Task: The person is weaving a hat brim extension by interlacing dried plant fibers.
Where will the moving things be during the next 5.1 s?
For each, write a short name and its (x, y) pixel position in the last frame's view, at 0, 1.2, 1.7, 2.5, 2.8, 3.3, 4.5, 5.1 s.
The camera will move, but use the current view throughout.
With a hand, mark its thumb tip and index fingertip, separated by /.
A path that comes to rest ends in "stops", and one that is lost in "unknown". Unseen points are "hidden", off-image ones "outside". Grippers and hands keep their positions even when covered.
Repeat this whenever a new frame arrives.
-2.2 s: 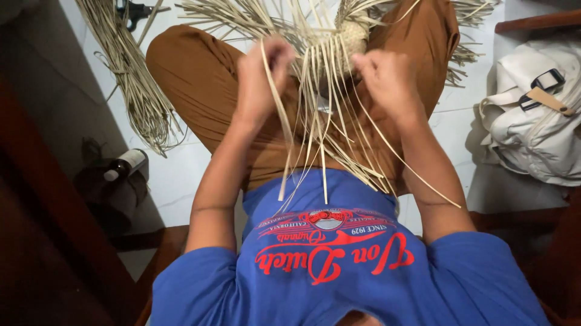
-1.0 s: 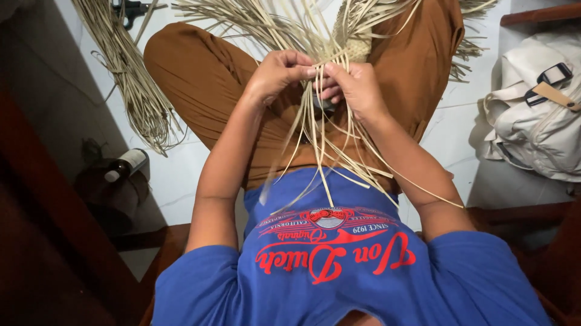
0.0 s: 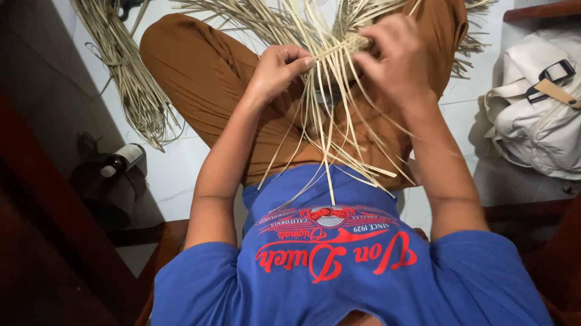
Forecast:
left hand: (309, 64)/(311, 64) (316, 54)/(317, 52) (324, 61)/(317, 60) (325, 61)/(326, 61) (319, 56)/(324, 53) (328, 59)/(329, 52) (330, 61)/(325, 67) (330, 55)/(329, 50)
right hand: (356, 47)/(364, 35) (324, 45)/(328, 43) (316, 30)/(313, 35) (323, 38)/(322, 40) (325, 57)/(327, 44) (334, 28)/(328, 20) (322, 24)/(323, 17) (335, 42)/(329, 45)

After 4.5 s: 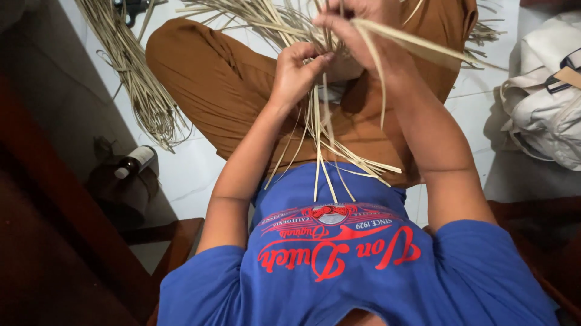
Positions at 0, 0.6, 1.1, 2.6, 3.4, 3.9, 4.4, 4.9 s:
left hand: (329, 59)/(324, 65) (329, 52)/(328, 47) (326, 53)/(328, 52) (332, 53)/(331, 48) (333, 50)/(316, 61) (339, 53)/(339, 52) (332, 51)/(335, 50) (337, 50)/(337, 41)
right hand: (318, 23)/(319, 15) (331, 40)/(326, 43) (328, 54)/(339, 49) (338, 41)/(340, 42) (340, 39)/(341, 30) (346, 11)/(347, 9) (348, 42)/(348, 39) (346, 42)/(349, 35)

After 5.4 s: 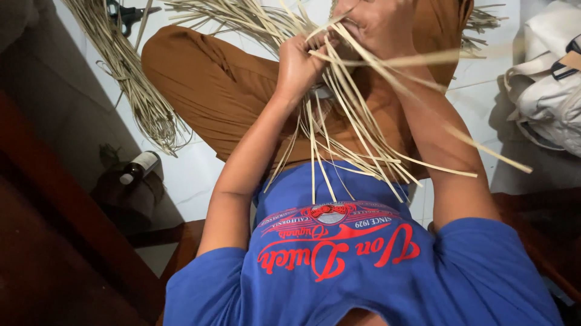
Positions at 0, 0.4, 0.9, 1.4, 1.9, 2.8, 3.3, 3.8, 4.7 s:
partly woven straw hat with loose fiber ends: (336, 47) (336, 42) (334, 42) (329, 32) (329, 32) (328, 27) (319, 36) (330, 38) (322, 46)
left hand: (334, 45)/(331, 42) (325, 45)/(327, 37) outside (336, 38)/(335, 14) (340, 32)/(340, 16) (319, 20)/(325, 10) (287, 70)/(290, 72) (306, 61)/(304, 59) (297, 59)/(299, 65)
right hand: (328, 16)/(336, 17) (345, 49)/(344, 54) (332, 77)/(353, 84) (356, 17)/outside (347, 15)/(346, 11) (308, 52)/(297, 47) (341, 23)/outside (333, 40)/(318, 67) (332, 56)/(333, 56)

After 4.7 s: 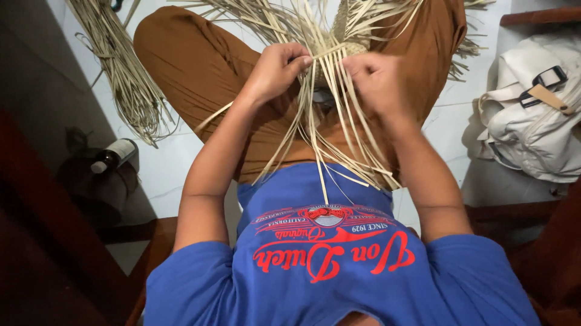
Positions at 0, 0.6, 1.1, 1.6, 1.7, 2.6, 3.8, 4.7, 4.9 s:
partly woven straw hat with loose fiber ends: (336, 53) (326, 54) (321, 55) (321, 52) (321, 52) (324, 57) (331, 53) (334, 57) (337, 57)
left hand: (309, 61)/(309, 67) (306, 58)/(309, 61) (315, 48)/(312, 45) (311, 54)/(317, 54) (312, 57)/(316, 52) (321, 64)/(317, 65) (323, 59)/(322, 57) (326, 59)/(330, 56) (326, 62)/(327, 66)
right hand: (345, 63)/(344, 64) (314, 54)/(319, 44) (315, 50)/(323, 45) (319, 62)/(321, 62) (317, 61)/(321, 62) (309, 49)/(313, 43) (328, 53)/(330, 42) (331, 54)/(324, 52) (327, 34)/(332, 40)

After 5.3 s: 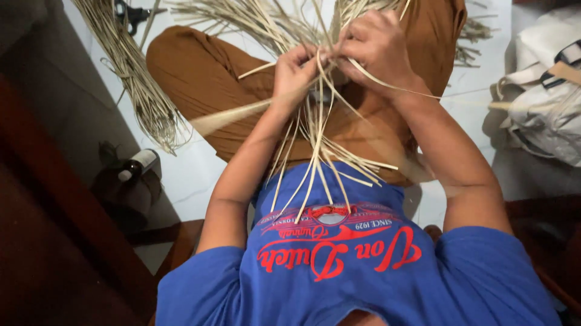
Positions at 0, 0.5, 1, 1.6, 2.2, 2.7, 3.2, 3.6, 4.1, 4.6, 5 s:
partly woven straw hat with loose fiber ends: (332, 56) (339, 55) (341, 56) (345, 60) (344, 59) (344, 61) (347, 61) (344, 59) (341, 58) stops
left hand: (326, 58)/(326, 59) (327, 58)/(324, 62) (337, 54)/(335, 55) (340, 58)/(335, 59) (338, 54)/(339, 56) (339, 55)/(336, 44) (342, 55)/(342, 62) (342, 51)/(346, 54) (333, 50)/(332, 54) (336, 54)/(335, 52) (335, 45)/(334, 53)
right hand: (329, 56)/(336, 52) (326, 27)/(331, 36) (340, 54)/(348, 59) (340, 49)/(344, 46) (351, 55)/(344, 52) (347, 44)/(349, 35) (341, 42)/(342, 43) (345, 41)/(347, 46) (357, 24)/(364, 28) (337, 38)/(340, 31) (349, 49)/(344, 43)

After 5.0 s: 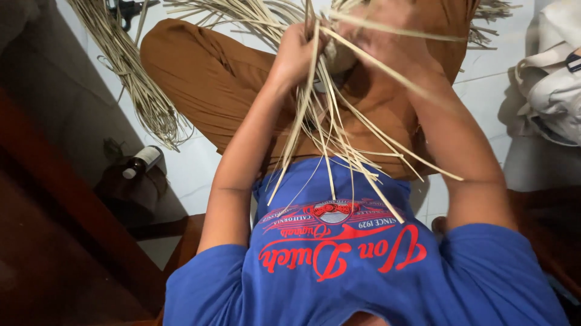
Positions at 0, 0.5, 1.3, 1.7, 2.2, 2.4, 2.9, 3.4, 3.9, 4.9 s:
partly woven straw hat with loose fiber ends: (334, 47) (340, 38) (331, 37) (333, 38) (335, 26) (326, 33) (331, 27) (329, 46) (326, 39) (318, 43)
left hand: (331, 32)/(331, 41) (343, 26)/(333, 25) (337, 21)/(339, 9) (341, 20)/(341, 15) (305, 0)/(305, 2) (286, 45)/(285, 54) (302, 29)/(297, 36) (302, 64)/(304, 60) (299, 56)/(300, 56) (296, 50)/(300, 53)
right hand: (344, 36)/(340, 30) (316, 88)/(329, 89) (353, 9)/(351, 4) (341, 14)/(347, 12) (283, 66)/(265, 49) (355, 20)/(351, 8) (343, 37)/(331, 66) (318, 63)/(310, 69) (334, 63)/(340, 65) (303, 46)/(312, 41)

